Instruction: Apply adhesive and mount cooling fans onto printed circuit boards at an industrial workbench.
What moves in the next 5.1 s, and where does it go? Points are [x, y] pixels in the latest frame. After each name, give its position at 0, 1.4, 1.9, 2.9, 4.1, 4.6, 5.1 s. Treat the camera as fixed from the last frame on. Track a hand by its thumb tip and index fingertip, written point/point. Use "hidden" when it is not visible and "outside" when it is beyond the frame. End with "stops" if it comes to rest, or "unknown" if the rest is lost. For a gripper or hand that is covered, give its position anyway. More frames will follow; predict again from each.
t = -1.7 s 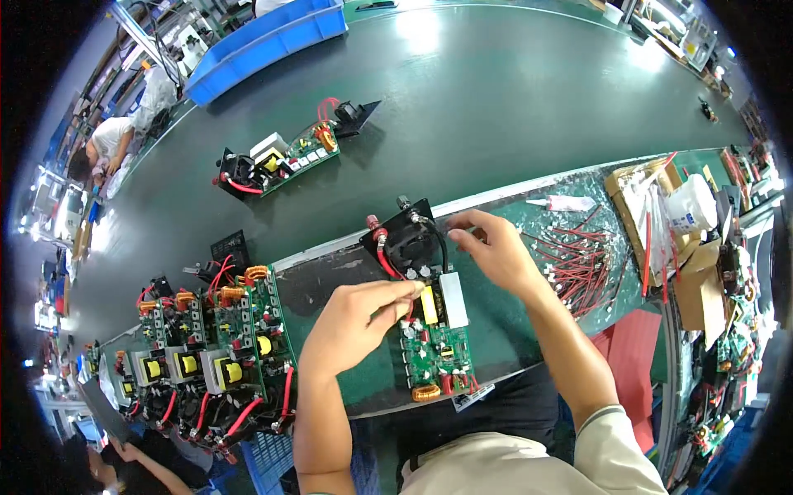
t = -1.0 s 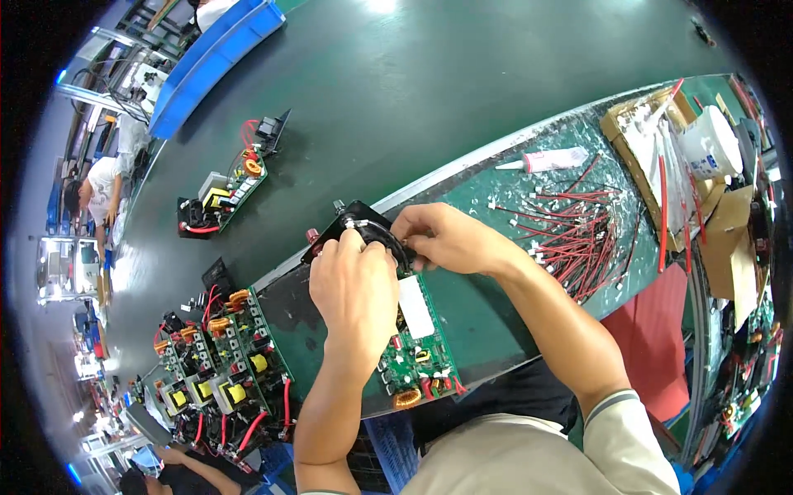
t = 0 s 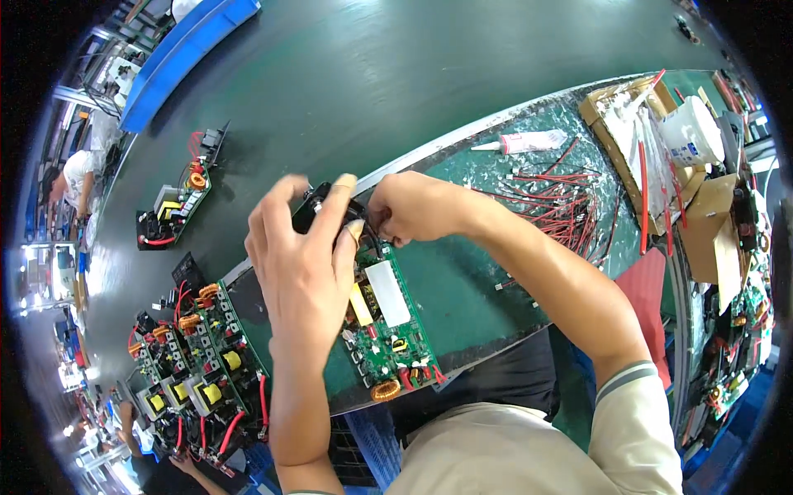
left hand: [354, 232]/[350, 192] [378, 294]/[358, 217] [369, 275]/[358, 199] [381, 295]/[370, 227] [368, 292]/[366, 240] [373, 290]/[365, 237] [370, 286]/[366, 233]

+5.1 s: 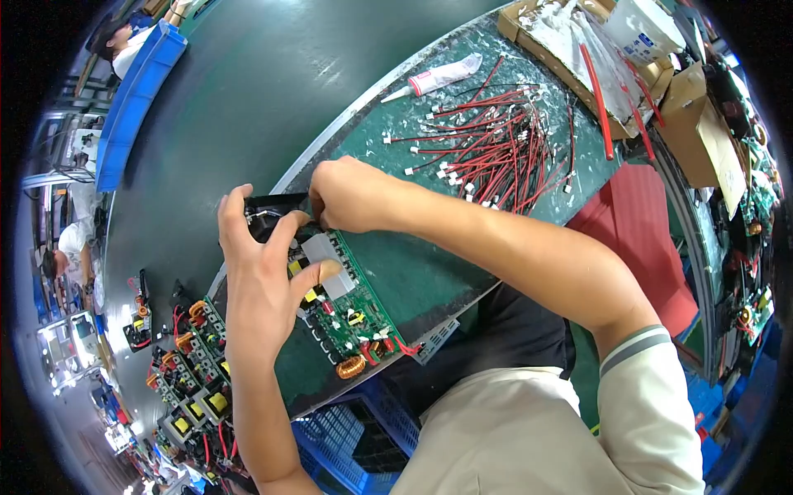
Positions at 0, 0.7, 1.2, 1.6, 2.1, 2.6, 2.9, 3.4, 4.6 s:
white and pink adhesive tube: [437, 78] [437, 78] [437, 78] [437, 78] [437, 78] [396, 98] [378, 160] [416, 161] [379, 223]
right hand: [332, 212]/[325, 211] [331, 215]/[327, 214] [327, 210]/[325, 205] [322, 222]/[321, 212] [444, 73]/[411, 46] [461, 99]/[439, 84] [433, 175]/[380, 95] [429, 135]/[400, 137] [385, 210]/[374, 209]

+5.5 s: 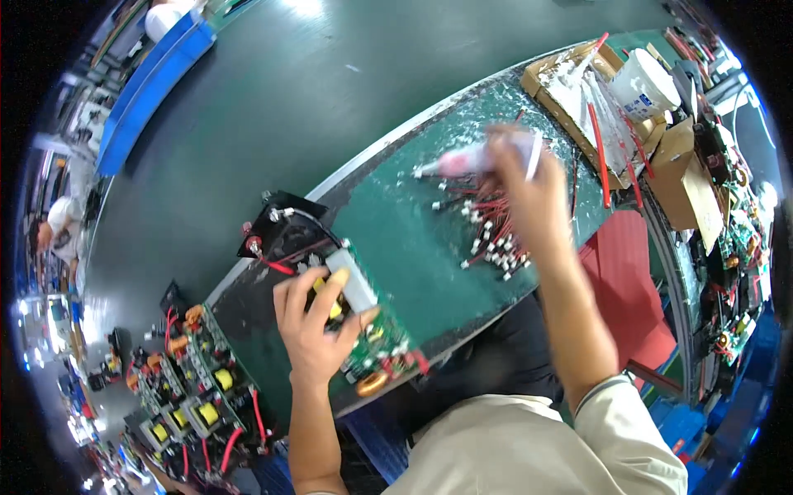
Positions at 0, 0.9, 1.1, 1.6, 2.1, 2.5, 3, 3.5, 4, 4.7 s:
green circuit board with black fan: [359, 317] [366, 305] [366, 305] [365, 310] [343, 339] [315, 305] [306, 306] [306, 306] [306, 306] [318, 296]
black socket panel: hidden [464, 387] [464, 361] [449, 319] stops
white and pink adhesive tube: [477, 158] [514, 121] stops
thin red-black wire with white connectors: hidden hidden hidden hidden hidden hidden [517, 97] [381, 232] [327, 252] [333, 263]
left hand: [360, 309]/[343, 271] [464, 463]/[475, 435] [340, 343]/[318, 316] [356, 287]/[378, 262] [323, 318]/[333, 294] [305, 289]/[304, 263] [432, 298]/[440, 228] [339, 247]/[334, 218] [283, 287]/[273, 266] [358, 344]/[326, 300]
right hand: [497, 143]/[488, 139] [475, 343]/[492, 320] [454, 352]/[472, 306] [515, 358]/[516, 324] [531, 234]/[523, 222] [463, 160]/[464, 156] [523, 120]/[522, 117] [418, 225]/[410, 221] [317, 260]/[315, 254] [328, 279]/[324, 271]

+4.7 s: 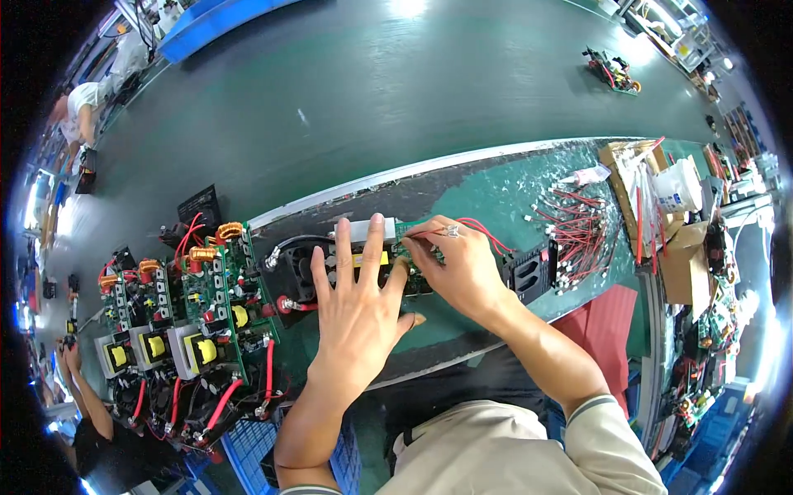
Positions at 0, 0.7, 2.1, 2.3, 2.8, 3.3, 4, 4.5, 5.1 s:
black socket panel: [529, 273] [529, 273] [529, 273] [523, 270] [541, 233] [539, 261] [540, 191] [541, 226] [505, 208]
thin red-black wire with white connectors: [424, 231] [421, 227] [405, 204] [407, 210] [412, 210] [419, 207] [434, 212] [454, 243] [449, 249]
left hand: [412, 318]/[402, 265] [414, 299]/[395, 248] [428, 207]/[432, 191] [437, 209]/[439, 190] [440, 204]/[440, 186] [442, 204]/[445, 185] [453, 206]/[454, 186] [456, 236]/[474, 222] [463, 245]/[472, 232]
right hand: [413, 245]/[410, 236] [411, 243]/[412, 236] [520, 266]/[522, 198] [506, 320]/[522, 244] [542, 227]/[527, 190] [509, 209]/[549, 206] [540, 237]/[541, 226] [537, 254]/[543, 234] [494, 240]/[490, 229]

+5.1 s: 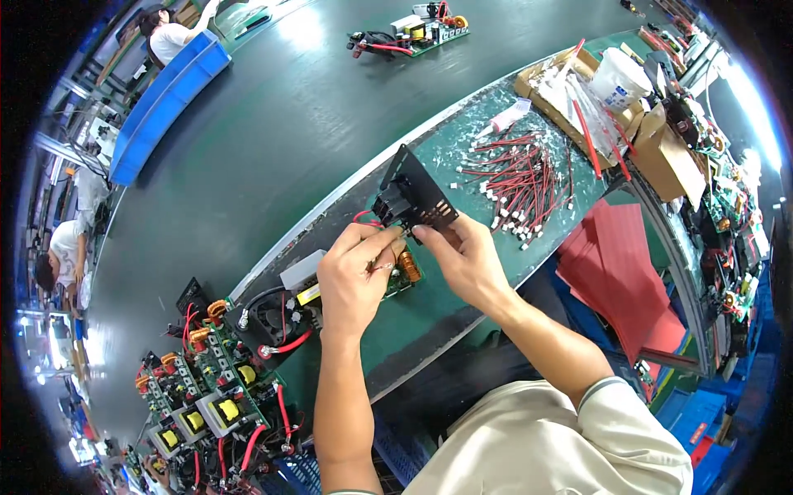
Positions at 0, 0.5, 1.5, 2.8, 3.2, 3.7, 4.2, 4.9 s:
black socket panel: [414, 196] [412, 195] [408, 196] [405, 184] [394, 176] [390, 184] [392, 201] [384, 183]
thin red-black wire with white connectors: [384, 255] [382, 256] [382, 256] [387, 252] [373, 222] [371, 226] [381, 230] [355, 242]
left hand: [396, 246]/[397, 230] [383, 250]/[393, 230] [391, 248]/[391, 232] [384, 253]/[387, 238] [371, 217]/[369, 206] [371, 227]/[372, 214] [373, 232]/[376, 221] [377, 308]/[340, 248]
right hand: [419, 228]/[416, 220] [415, 231]/[410, 221] [415, 231]/[412, 214] [401, 242]/[400, 258] [389, 213]/[396, 204] [402, 218]/[399, 196] [406, 234]/[400, 197] [405, 297]/[383, 230]

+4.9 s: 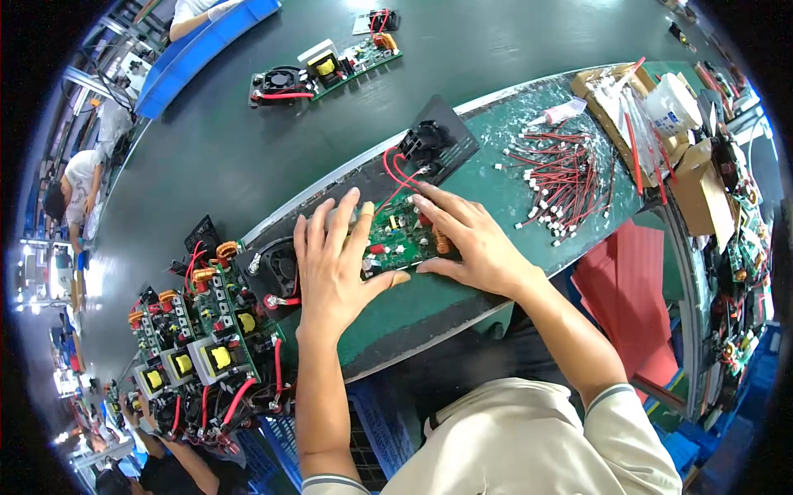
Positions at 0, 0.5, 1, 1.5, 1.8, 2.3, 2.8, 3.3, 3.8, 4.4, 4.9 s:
green circuit board with black fan: [369, 245] [377, 234] [382, 242] [379, 249] [382, 246] [387, 248] [377, 265] [378, 265] [381, 272] [368, 277] [368, 278]
long red-handled brush: [633, 151] [633, 151] [633, 151] [670, 145] [664, 148] [667, 162] [666, 166] [576, 241] [556, 247] [511, 273] [528, 259]
left hand: [395, 275]/[369, 206] [392, 268]/[374, 199] [393, 271]/[357, 198] [406, 275]/[349, 230] [400, 273]/[345, 231] [405, 270]/[350, 229] [387, 259]/[354, 229] [371, 242]/[349, 219] [367, 241]/[348, 217] [350, 247]/[331, 215] [350, 249]/[328, 218]
right hand: [427, 269]/[419, 195] [424, 264]/[423, 198] [662, 157]/[649, 133] [655, 138]/[658, 136] [650, 142]/[651, 136] [659, 160]/[648, 146] [666, 165]/[663, 152] [518, 253]/[513, 240] [482, 255]/[480, 247] [447, 275]/[444, 268] [501, 248]/[484, 235]

